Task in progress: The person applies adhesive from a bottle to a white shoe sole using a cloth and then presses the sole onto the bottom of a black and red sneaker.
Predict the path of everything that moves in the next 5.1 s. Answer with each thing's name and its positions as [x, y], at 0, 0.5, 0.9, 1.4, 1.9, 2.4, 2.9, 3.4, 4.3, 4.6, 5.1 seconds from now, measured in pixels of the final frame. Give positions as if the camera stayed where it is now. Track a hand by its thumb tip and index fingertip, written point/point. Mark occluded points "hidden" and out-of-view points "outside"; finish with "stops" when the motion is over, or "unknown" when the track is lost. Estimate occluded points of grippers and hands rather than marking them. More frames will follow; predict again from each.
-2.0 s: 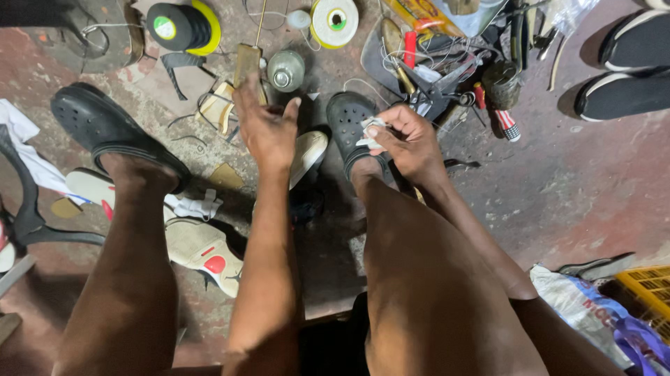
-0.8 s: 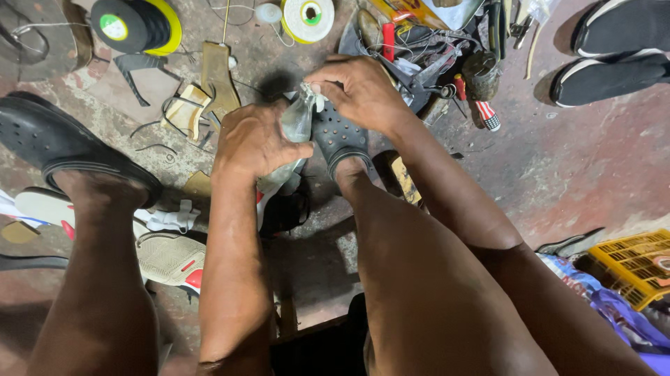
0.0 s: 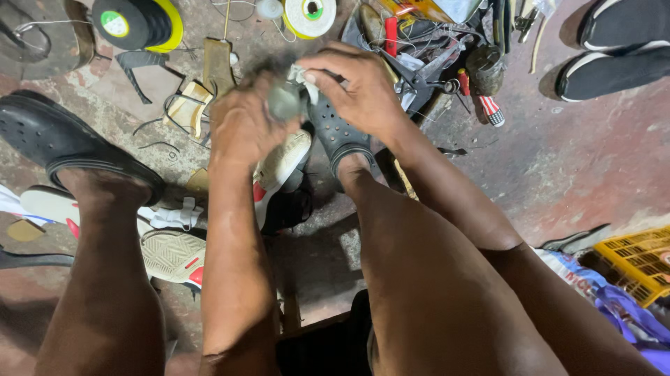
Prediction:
small clear glass bottle: [284, 99] [259, 61] [290, 72] stops
small white cloth: [305, 81] [362, 112] [378, 117] [438, 113] [664, 162] outside outside outside outside outside outside
black and red sneaker with white sole: [283, 172] [283, 172] [283, 172] [288, 197] hidden hidden hidden hidden hidden hidden hidden
left hand: [304, 121]/[273, 81] [285, 76]/[250, 30] [249, 108]/[237, 106] [247, 132]/[239, 129] [291, 306]/[272, 310] outside outside outside outside outside outside
right hand: [309, 77]/[304, 64] [369, 106]/[363, 101] [384, 107]/[377, 101] [445, 117]/[438, 111] outside outside outside/[578, 372] outside outside outside outside

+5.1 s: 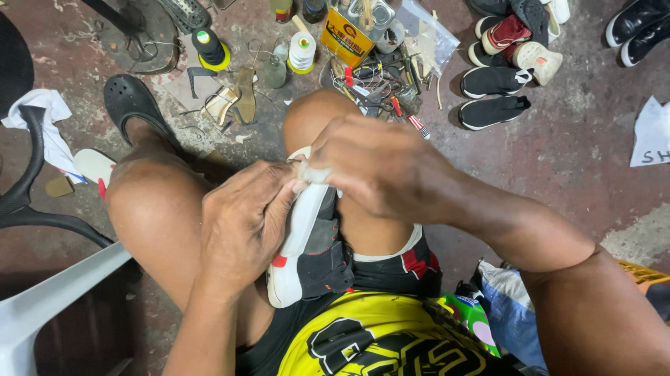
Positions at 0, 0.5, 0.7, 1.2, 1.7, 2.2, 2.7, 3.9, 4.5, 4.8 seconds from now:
small white cloth: [313, 173] [315, 184] [310, 178] [332, 178] [344, 163] [354, 149] [359, 165] [344, 155] [367, 165] [367, 165]
black and red sneaker with white sole: [310, 233] [308, 236] [309, 236] [311, 236] [310, 237] [318, 233] [326, 225] [325, 232] [335, 219] [339, 224]
left hand: [301, 183]/[297, 171] [303, 184]/[304, 171] [302, 183]/[303, 170] [300, 183]/[301, 172] [302, 183]/[300, 172] [323, 201]/[311, 158] [307, 183]/[300, 165] [325, 198]/[306, 163] [321, 181]/[311, 160] [314, 176]/[308, 167]
right hand: [327, 180]/[319, 161] [333, 194]/[324, 168] [342, 190]/[321, 170] [343, 183]/[346, 165] [337, 195]/[328, 179] [360, 150]/[365, 137] [362, 163]/[370, 149] [349, 156]/[355, 142] [379, 158]/[377, 144] [376, 159]/[372, 142]

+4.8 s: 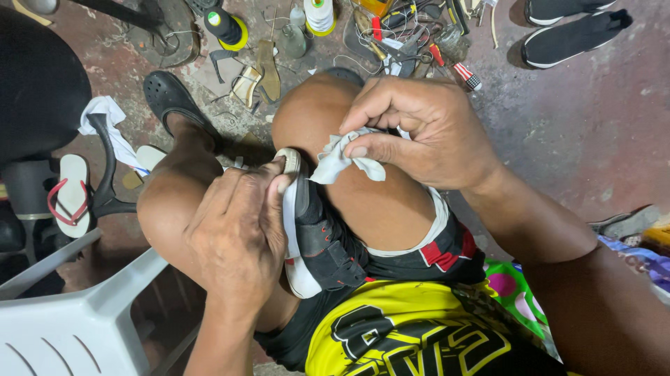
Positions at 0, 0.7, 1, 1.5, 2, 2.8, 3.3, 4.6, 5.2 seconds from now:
small white cloth: [343, 158] [286, 183] [291, 178] [298, 177] [284, 172] [294, 155] [331, 114] [265, 160] [308, 190]
black and red sneaker with white sole: [316, 227] [313, 235] [313, 232] [311, 231] [312, 233] [313, 230] [312, 231] [304, 233] [322, 249]
left hand: [285, 175]/[275, 167] [273, 165]/[272, 166] [285, 192]/[275, 161] [267, 179]/[269, 168] [265, 178]/[268, 171] [269, 177]/[268, 167] [275, 179]/[268, 169] [258, 185]/[255, 168] [282, 195]/[287, 189]
right hand: [353, 148]/[347, 129] [297, 181]/[293, 166] [290, 167]/[292, 154] [301, 179]/[308, 164] [288, 175]/[279, 154] [287, 150]/[292, 143] [340, 119]/[343, 106] [265, 164]/[271, 144] [312, 187]/[310, 172]

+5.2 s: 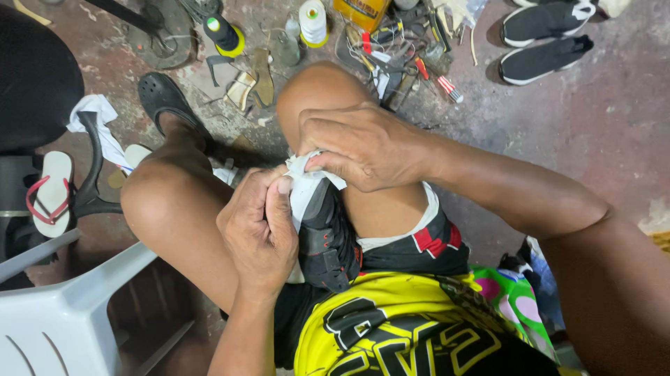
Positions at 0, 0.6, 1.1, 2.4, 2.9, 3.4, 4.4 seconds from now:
small white cloth: [308, 169] [353, 156] [318, 178] [401, 123] [388, 136] [318, 179] [286, 178]
black and red sneaker with white sole: [319, 228] [336, 225] [327, 230] [323, 214] [320, 191] [307, 205] [291, 208]
left hand: [282, 175]/[287, 170] [313, 180]/[304, 171] [296, 187]/[296, 184] [255, 187]/[264, 174] [314, 199]/[301, 165] [274, 173]/[277, 168] [265, 173]/[267, 172]
right hand: [311, 167]/[309, 153] [359, 154]/[359, 140] [322, 188]/[310, 166] [407, 112]/[410, 101] [397, 131]/[386, 122] [332, 175]/[318, 162] [295, 181]/[287, 162]

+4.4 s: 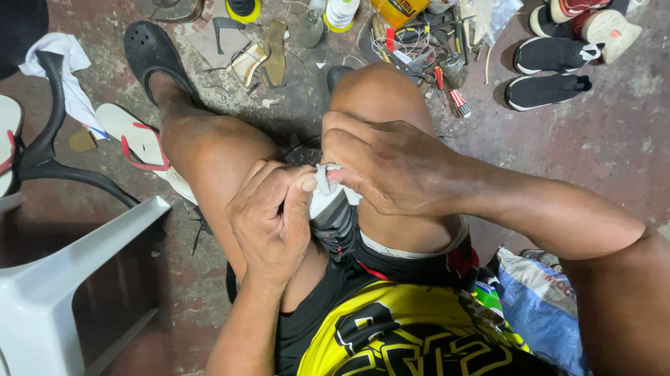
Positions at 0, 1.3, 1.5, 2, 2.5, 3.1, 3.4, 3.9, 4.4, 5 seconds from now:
small white cloth: [329, 181] [382, 231] [403, 226] [348, 252] [347, 257] [376, 228] [366, 223] [376, 239] [423, 164] [481, 141]
black and red sneaker with white sole: [333, 215] [372, 274] [370, 274] [363, 279] [368, 283] [367, 277] [368, 271] [371, 279] [356, 212] [350, 223]
left hand: [309, 173]/[309, 171] [360, 239]/[356, 230] [355, 225]/[355, 225] [341, 218]/[346, 216] [344, 221]/[348, 217] [348, 222]/[348, 221] [344, 223]/[348, 222] [361, 254]/[351, 234] [382, 279]/[360, 248] [366, 317]/[363, 239]
right hand: [337, 185]/[333, 164] [382, 227]/[395, 213] [401, 229]/[403, 199] [392, 256]/[364, 237] [399, 251]/[369, 244] [396, 244]/[393, 208] [378, 237]/[396, 215] [384, 251]/[397, 230] [458, 153]/[430, 152] [513, 119]/[473, 128]

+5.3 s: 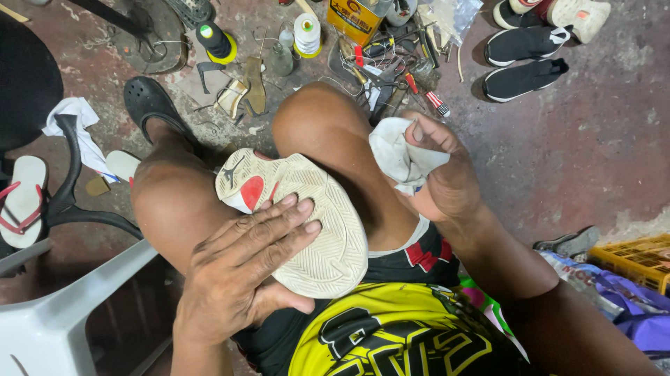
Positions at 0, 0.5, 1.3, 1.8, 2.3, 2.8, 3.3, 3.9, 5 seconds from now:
small white cloth: [401, 156] [435, 198] [398, 226] [373, 245] [334, 232] [327, 237] [345, 227] [374, 236] [394, 220]
black and red sneaker with white sole: [295, 221] [308, 207] [260, 222] [256, 231] [250, 236] [255, 233] [254, 237] [273, 233] [270, 229]
left hand: [315, 307]/[309, 226] [333, 236]/[319, 206] [341, 209]/[320, 200] [336, 206]/[317, 199] [341, 202]/[329, 191] [342, 198]/[325, 189] [350, 202]/[318, 198] [347, 185]/[315, 185] [346, 189]/[319, 178]
right hand: [419, 129]/[398, 133] [447, 196]/[456, 176] [361, 249]/[343, 235] [415, 269]/[381, 253] [404, 254]/[338, 239] [367, 260]/[346, 235] [391, 260]/[375, 245] [414, 239]/[381, 227] [416, 212]/[405, 207]

